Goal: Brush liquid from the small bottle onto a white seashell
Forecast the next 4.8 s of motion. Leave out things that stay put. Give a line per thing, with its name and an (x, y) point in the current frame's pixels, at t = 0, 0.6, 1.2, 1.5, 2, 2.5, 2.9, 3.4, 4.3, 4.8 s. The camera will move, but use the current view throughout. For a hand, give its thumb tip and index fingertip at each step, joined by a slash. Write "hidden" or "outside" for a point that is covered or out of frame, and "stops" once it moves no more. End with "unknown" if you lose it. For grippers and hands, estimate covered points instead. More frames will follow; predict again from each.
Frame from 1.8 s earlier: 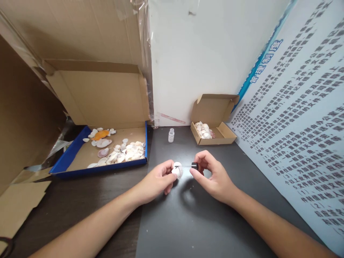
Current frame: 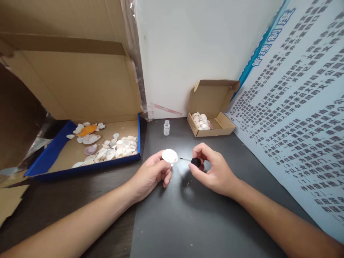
black bottle cap with brush: (195, 162) (195, 158) (196, 156) (197, 157) (195, 159) (195, 159) (197, 156) stops

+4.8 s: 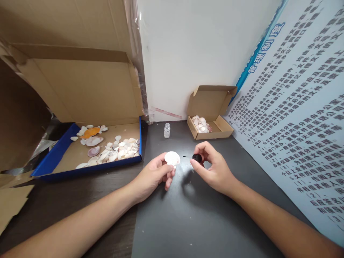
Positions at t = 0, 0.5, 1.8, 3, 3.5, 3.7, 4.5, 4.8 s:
white seashell: (172, 159) (172, 159) (172, 159) (176, 164) (179, 167) (178, 167) (176, 164) (177, 168)
left hand: (178, 166)/(176, 164) (178, 166)/(175, 165) (177, 167)/(175, 166) (181, 168)/(178, 171) (182, 170)/(179, 175) (183, 170)/(178, 175) (177, 170)/(176, 171) (180, 171)/(177, 174)

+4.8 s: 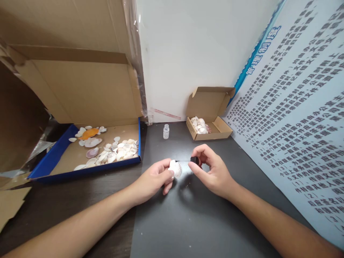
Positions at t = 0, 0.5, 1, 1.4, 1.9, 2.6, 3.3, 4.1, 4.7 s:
white seashell: (175, 169) (176, 168) (171, 161) (171, 160) (171, 161) (171, 160) (174, 164) stops
left hand: (179, 172)/(175, 175) (179, 172)/(176, 175) (176, 167)/(174, 167) (176, 167)/(176, 167) (177, 168)/(174, 167) (177, 167)/(175, 167) (180, 172)/(177, 170) stops
right hand: (191, 163)/(194, 158) (190, 164)/(194, 159) (191, 164)/(197, 160) (192, 162)/(196, 158) (192, 165)/(195, 161) (193, 165)/(196, 161) (191, 164)/(193, 161) (192, 161)/(195, 158) (190, 171)/(193, 167)

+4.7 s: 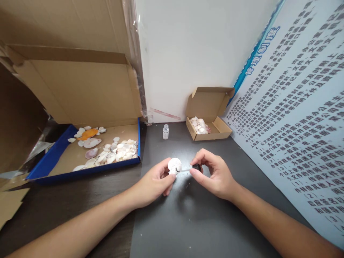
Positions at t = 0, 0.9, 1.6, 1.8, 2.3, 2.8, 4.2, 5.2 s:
black bottle cap with brush: (195, 168) (197, 158) (197, 162) (197, 160) (196, 158) (194, 160) (195, 161) (196, 158)
right hand: (190, 171)/(193, 168) (193, 162)/(196, 158) (193, 163)/(196, 160) (192, 163)/(195, 159) (193, 162)/(196, 157) stops

